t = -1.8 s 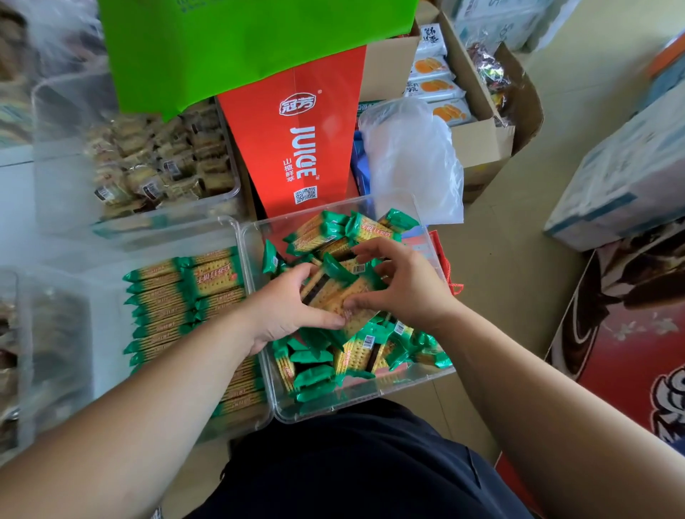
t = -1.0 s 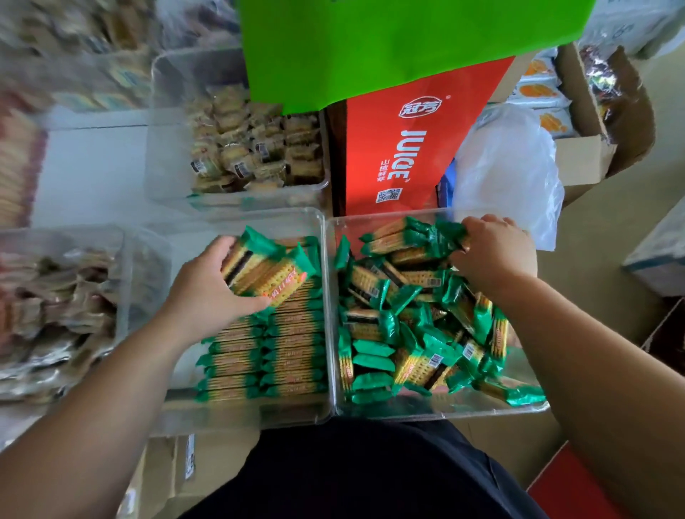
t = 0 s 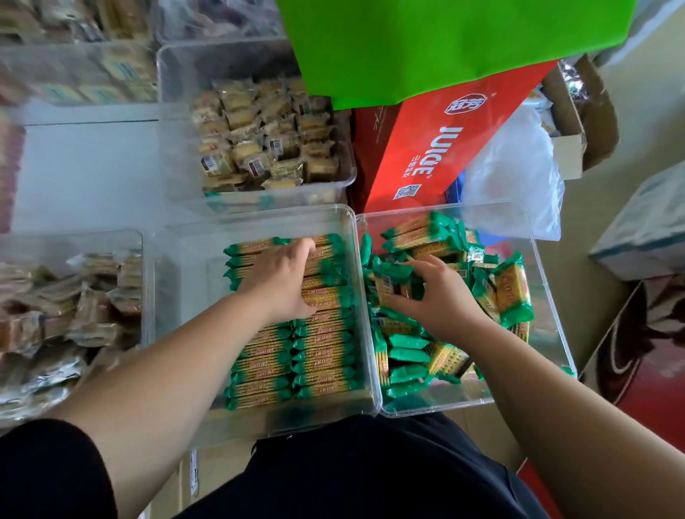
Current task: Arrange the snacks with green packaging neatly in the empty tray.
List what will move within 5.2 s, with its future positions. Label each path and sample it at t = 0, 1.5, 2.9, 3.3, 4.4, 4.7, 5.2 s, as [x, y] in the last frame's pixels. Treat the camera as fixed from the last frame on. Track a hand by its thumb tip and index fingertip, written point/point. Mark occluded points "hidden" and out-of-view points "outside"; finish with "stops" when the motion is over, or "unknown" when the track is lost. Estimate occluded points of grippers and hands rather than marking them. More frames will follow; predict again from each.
small stack of green cracker packets: [394, 285] [314, 285] [315, 284] [315, 282] [312, 287] stops
pair of green cracker packets: [415, 232] [415, 232] [409, 237] [415, 229] [317, 308] stops
handful of green cracker packets: [512, 289] [512, 289] hidden hidden hidden [507, 271] [494, 277]
left hand: [319, 311]/[311, 243] [299, 311]/[294, 284] [315, 300]/[272, 238] [319, 298]/[278, 240] [320, 320]/[280, 273] stops
right hand: [386, 297]/[393, 268] [318, 305]/[330, 269] [419, 250]/[424, 221] [420, 248]/[433, 229] [447, 247]/[483, 229] [454, 282]/[522, 260] [476, 300]/[496, 266]

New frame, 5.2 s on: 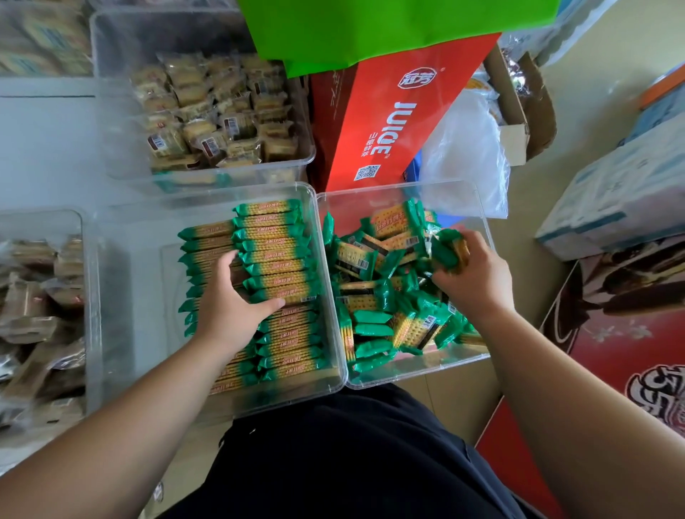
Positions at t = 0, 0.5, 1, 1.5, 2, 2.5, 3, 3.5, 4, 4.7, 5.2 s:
handful of green cracker packets: [449, 249] [444, 254] [402, 234] [403, 253] [303, 296] [262, 313] [273, 321] [273, 329] [279, 329] [284, 324] [284, 320]
left hand: [285, 299]/[236, 251] [286, 300]/[237, 251] [287, 300]/[236, 250] [286, 298]/[238, 250] [275, 305]/[231, 258] [271, 327]/[255, 314] [270, 333]/[260, 313] [268, 350]/[252, 316] [280, 334]/[274, 339] [278, 349]/[257, 305] [278, 353]/[262, 319]
right hand: [434, 273]/[451, 239] [434, 258]/[449, 253] [396, 249]/[390, 219] [396, 272]/[400, 233] [307, 325]/[297, 273] [270, 355]/[283, 302] [294, 327]/[284, 295] [290, 341]/[298, 317] [312, 325]/[305, 308] [367, 298]/[385, 264] [360, 340]/[359, 285]

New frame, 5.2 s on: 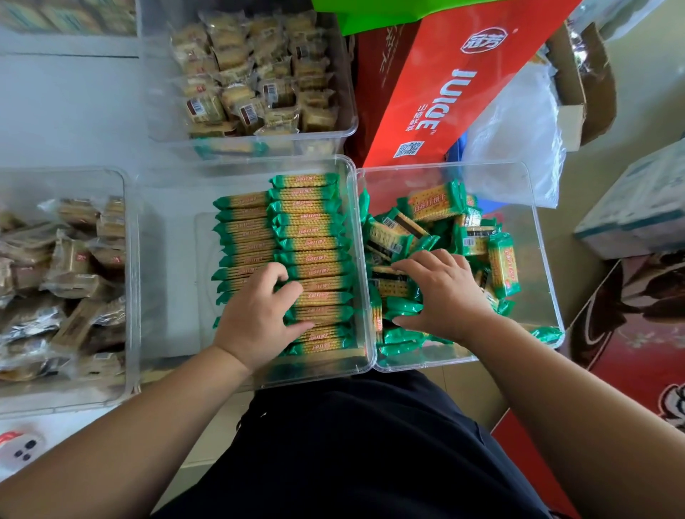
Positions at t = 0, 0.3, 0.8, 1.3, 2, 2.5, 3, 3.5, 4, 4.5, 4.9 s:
stack of green cracker packets: [394, 285] [397, 280] [395, 283] [400, 285] [315, 316] [315, 332] [318, 333] [314, 330] [320, 330] stops
left hand: [306, 329]/[292, 293] [304, 328]/[293, 302] [307, 326]/[300, 285] [300, 324]/[304, 284] [278, 346]/[284, 318] [272, 335]/[290, 317] [297, 317]/[290, 302] [293, 319]/[269, 311] [317, 358]/[294, 331] [314, 334]/[298, 335] [309, 319]/[296, 328]
right hand: [390, 323]/[392, 267] [400, 309]/[405, 272] [389, 313]/[396, 265] [397, 306]/[402, 254] [319, 355]/[331, 295] [328, 373]/[320, 314] [329, 362]/[323, 320] [317, 323]/[329, 318] [340, 317]/[358, 261] [340, 312]/[385, 240] [331, 336]/[370, 258]

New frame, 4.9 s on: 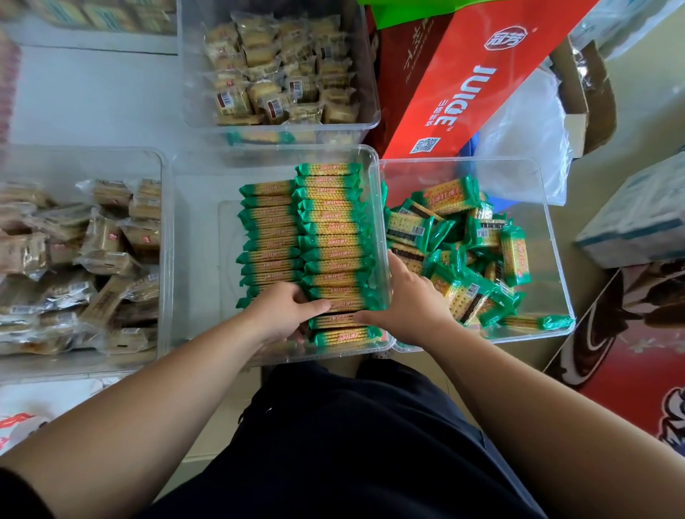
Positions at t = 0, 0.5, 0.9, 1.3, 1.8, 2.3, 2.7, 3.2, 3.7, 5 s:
bundle of green cracker packets: hidden hidden [461, 292] [461, 292] [461, 292] [445, 289] [464, 270] [484, 228] [519, 232] [263, 281]
green cracker packets with red lettering: [446, 196] [446, 196] [446, 196] [446, 196] [446, 196] [446, 196] [446, 196] [446, 196] [446, 196] [420, 203]
left hand: [330, 301]/[316, 311] [324, 286]/[313, 293] [318, 305]/[314, 301] [338, 318]/[312, 297] [319, 267]/[305, 276] [328, 260]/[307, 257] [367, 243]/[342, 232] [473, 260]/[449, 232] [497, 228]/[479, 222] [270, 309]/[251, 254]
right hand: [351, 316]/[389, 245] [358, 289]/[380, 263] [364, 271]/[381, 272] [362, 273]/[384, 270] [353, 285]/[381, 270] [429, 283]/[468, 269] [450, 272]/[463, 250] [483, 257]/[480, 216] [495, 232]/[504, 198] [428, 204]/[450, 216]

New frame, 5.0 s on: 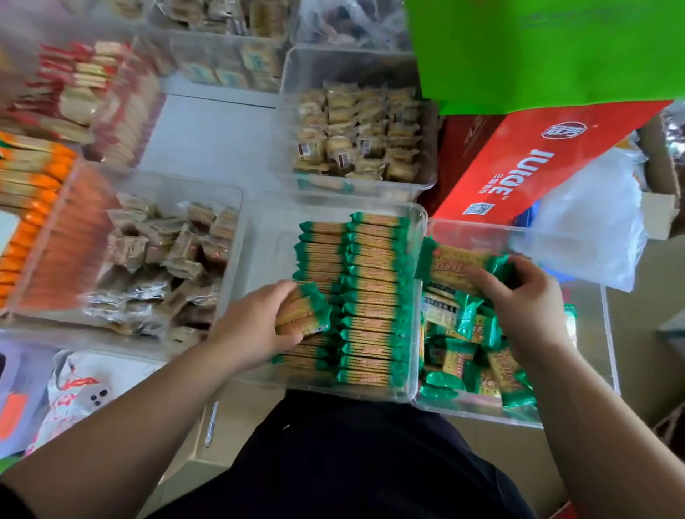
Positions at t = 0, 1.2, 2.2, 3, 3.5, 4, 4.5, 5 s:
bundle of green cracker packets: [302, 310] [304, 329] [313, 326] stops
green cracker packets with red lettering: [460, 266] [314, 308] [315, 309] [315, 312] [317, 312] hidden hidden hidden
green cracker packets with dark stripe: [447, 312] [447, 312] [448, 282] [450, 286] [309, 236] [299, 276] [309, 268] [301, 270]
left hand: [303, 336]/[297, 284] [300, 331]/[272, 289] [304, 322]/[304, 299] [305, 307]/[303, 307] [301, 311]/[301, 303] [290, 281]/[287, 270] [300, 287]/[300, 283] [298, 279]/[294, 284]
right hand: [467, 270]/[487, 284] [313, 329]/[313, 293] [433, 304]/[460, 259] [449, 316]/[466, 273] [321, 275]/[327, 208] [311, 287]/[309, 249] [322, 276]/[331, 256] [319, 262]/[315, 244]

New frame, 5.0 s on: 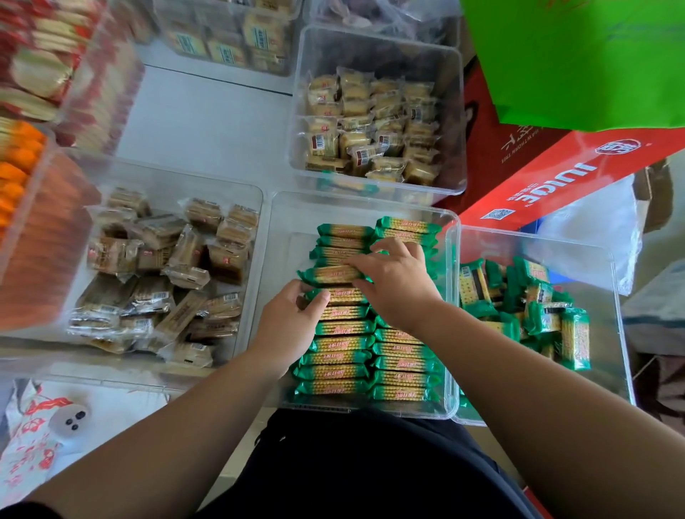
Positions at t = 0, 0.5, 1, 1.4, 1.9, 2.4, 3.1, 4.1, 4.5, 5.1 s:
green cracker packets with dark stripe: [335, 282] [340, 290] [352, 292] [359, 295] stops
green cracker packet: hidden hidden [539, 297] [544, 309] [565, 299] [481, 328] [494, 317] [479, 341] [460, 343] [458, 340]
left hand: [326, 290]/[319, 295] [329, 289]/[328, 272] [342, 292]/[326, 273] [343, 294]/[322, 276] [341, 288]/[326, 277] [354, 307]/[334, 279] stops
right hand: [352, 273]/[344, 252] [370, 286]/[352, 277] [505, 303]/[550, 279] [517, 315]/[555, 308] [557, 300]/[564, 295] [487, 330]/[486, 310] [493, 328]/[518, 337] [471, 351]/[475, 302] [442, 373]/[463, 324] [438, 356]/[479, 296]

